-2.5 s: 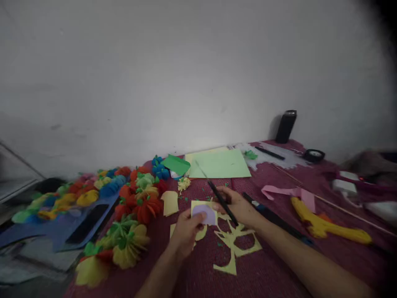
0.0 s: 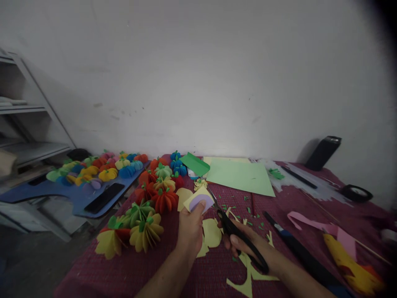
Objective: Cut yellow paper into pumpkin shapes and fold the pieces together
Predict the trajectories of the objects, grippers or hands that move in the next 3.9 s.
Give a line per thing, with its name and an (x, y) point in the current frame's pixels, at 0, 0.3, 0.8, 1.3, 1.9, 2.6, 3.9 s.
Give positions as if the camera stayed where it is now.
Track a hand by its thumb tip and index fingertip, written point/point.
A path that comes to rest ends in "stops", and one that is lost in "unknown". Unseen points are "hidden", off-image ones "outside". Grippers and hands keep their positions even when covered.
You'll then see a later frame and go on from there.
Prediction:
black-handled scissors: (227, 222) (227, 222) (226, 222) (230, 222) (240, 226) (237, 229) (242, 229)
purple paper template: (201, 202) (201, 202) (201, 203) (201, 202) (205, 207) (209, 211) (211, 212)
yellow paper piece: (198, 195) (198, 196) (198, 195) (197, 196) (201, 200) (205, 203) (207, 204)
left hand: (205, 200)/(204, 198) (204, 201)/(204, 197) (204, 201)/(203, 199) (203, 200)/(204, 199) (209, 206)/(209, 202) (214, 210)/(214, 205) (216, 212)/(217, 207)
right hand: (229, 238)/(219, 227) (229, 238)/(220, 228) (228, 238)/(220, 229) (230, 237)/(221, 229) (245, 244)/(235, 237) (246, 249)/(233, 243) (251, 247)/(248, 250)

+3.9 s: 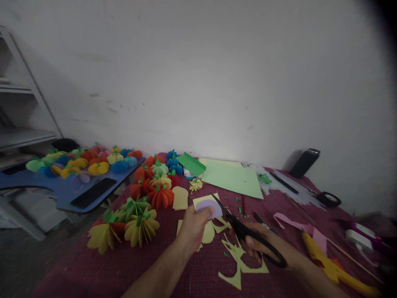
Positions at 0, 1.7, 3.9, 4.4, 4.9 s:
black-handled scissors: (237, 225) (262, 236) (266, 234) (266, 235) (282, 214)
purple paper template: (209, 209) (222, 227) (224, 232) stops
yellow paper piece: (205, 201) (220, 217) stops
left hand: (215, 208)/(215, 204) (225, 231)/(229, 227) (226, 238)/(230, 232) (226, 239)/(230, 234) (226, 237)/(230, 230)
right hand: (245, 240)/(241, 244) (273, 260)/(250, 242) (277, 260)/(263, 249) (277, 259)/(266, 251) (286, 242)/(271, 224)

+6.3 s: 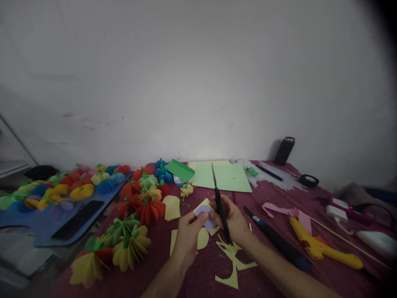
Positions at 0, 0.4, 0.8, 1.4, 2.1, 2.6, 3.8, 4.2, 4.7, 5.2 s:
black-handled scissors: (219, 201) (218, 202) (234, 225) (223, 234) (217, 228) (218, 229) (226, 228) (229, 230) (229, 228) (233, 229)
purple paper template: (205, 216) (204, 216) (197, 212) (195, 212) (195, 213) (195, 213) (198, 215) (202, 218) (207, 225) (209, 227)
yellow paper piece: (203, 208) (203, 207) (198, 204) (194, 202) (192, 202) (192, 203) (195, 204) (199, 207) (205, 215) (208, 216)
left hand: (207, 214)/(210, 211) (207, 214)/(209, 211) (199, 209)/(199, 206) (197, 208)/(197, 205) (196, 208)/(197, 207) (196, 208)/(198, 206) (199, 211)/(201, 209) (204, 214)/(206, 212) (210, 220)/(212, 218) (212, 222)/(214, 222)
right hand: (209, 215)/(213, 201) (207, 215)/(212, 199) (242, 242)/(232, 237) (225, 250)/(219, 245) (217, 242)/(215, 241) (219, 243)/(218, 245) (228, 244)/(231, 247) (236, 246)/(232, 248) (237, 244)/(231, 242) (240, 246)/(235, 243)

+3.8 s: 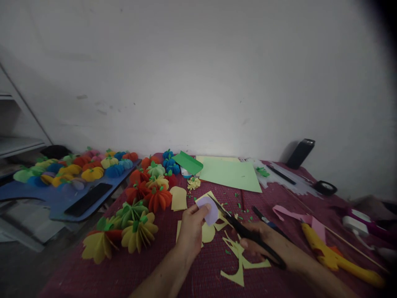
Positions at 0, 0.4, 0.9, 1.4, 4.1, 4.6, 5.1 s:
black-handled scissors: (238, 226) (241, 228) (241, 227) (245, 228) hidden (274, 234) (272, 237)
purple paper template: (208, 209) (212, 213) (217, 221) (219, 222) (227, 238) (228, 240) (228, 242)
yellow paper piece: (206, 198) (209, 202) (215, 210) (218, 212) hidden hidden hidden
left hand: (210, 205)/(212, 204) (215, 209)/(217, 207) (220, 216)/(222, 214) (223, 218)/(224, 218) (232, 238)/(235, 237) (233, 239)/(235, 240) (234, 242)/(235, 242)
right hand: (240, 243)/(242, 245) (249, 246)/(243, 247) (250, 244)/(241, 241) (254, 246)/(245, 242) unknown

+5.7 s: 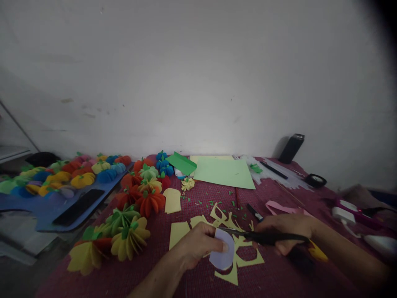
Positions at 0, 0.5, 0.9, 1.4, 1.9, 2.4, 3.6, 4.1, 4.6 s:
black-handled scissors: (262, 237) (261, 236) (262, 236) (252, 217) (231, 198) (225, 193) (219, 195) (218, 201) (230, 185)
purple paper template: (222, 250) (222, 251) (222, 251) (221, 246) (204, 214) (203, 212) (214, 209) (222, 217) (226, 198)
yellow paper piece: hidden hidden hidden hidden hidden hidden (209, 202) (229, 238) (266, 248)
left hand: (228, 251)/(230, 251) (227, 252)/(230, 251) (227, 253)/(230, 250) (226, 245)/(228, 243) (208, 210)/(208, 207) (208, 209)/(208, 204) (193, 199)/(186, 199) (203, 233)/(198, 217) (235, 237)/(226, 216)
right hand: (290, 266)/(258, 248) (283, 260)/(257, 246) (279, 258)/(257, 247) (261, 231)/(253, 229) (225, 216)/(226, 199) (218, 205)/(221, 192) (220, 207)/(218, 195) (224, 211)/(220, 201) (233, 196)/(232, 184)

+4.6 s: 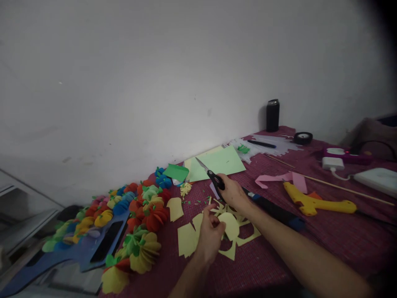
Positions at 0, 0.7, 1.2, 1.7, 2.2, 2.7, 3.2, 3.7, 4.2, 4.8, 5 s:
black-handled scissors: (214, 178) (214, 178) (213, 178) (215, 174) (214, 174) (217, 171) (216, 173) (216, 173) (218, 171) (207, 183) (205, 184)
purple paper template: (214, 190) (213, 190) (212, 190) (212, 187) (212, 186) (213, 183) (211, 185) (211, 185) (212, 184) (206, 196) (205, 198)
yellow paper piece: (228, 225) (203, 224) stops
yellow paper piece: (187, 239) (187, 239) (187, 239) (187, 239) (187, 239) (187, 239) (187, 239) (187, 237) (177, 215) (201, 199) (201, 200)
left hand: (225, 223)/(216, 207) (198, 219)/(197, 221) (208, 245)/(210, 231) (234, 234)/(226, 209) (220, 212)/(224, 206) (211, 202)/(212, 192) (186, 243)/(177, 229) (186, 242)/(175, 224) (177, 220)/(179, 223) (200, 201)/(203, 205) (201, 202)/(205, 205)
right hand: (219, 187)/(216, 177) (219, 186)/(215, 177) (218, 187)/(214, 175) (218, 185)/(215, 172) (219, 185)/(216, 171) (220, 182)/(218, 169) (216, 184)/(216, 172) (217, 184)/(215, 172) (217, 183)/(217, 170) (212, 196)/(206, 182) (211, 197)/(206, 183)

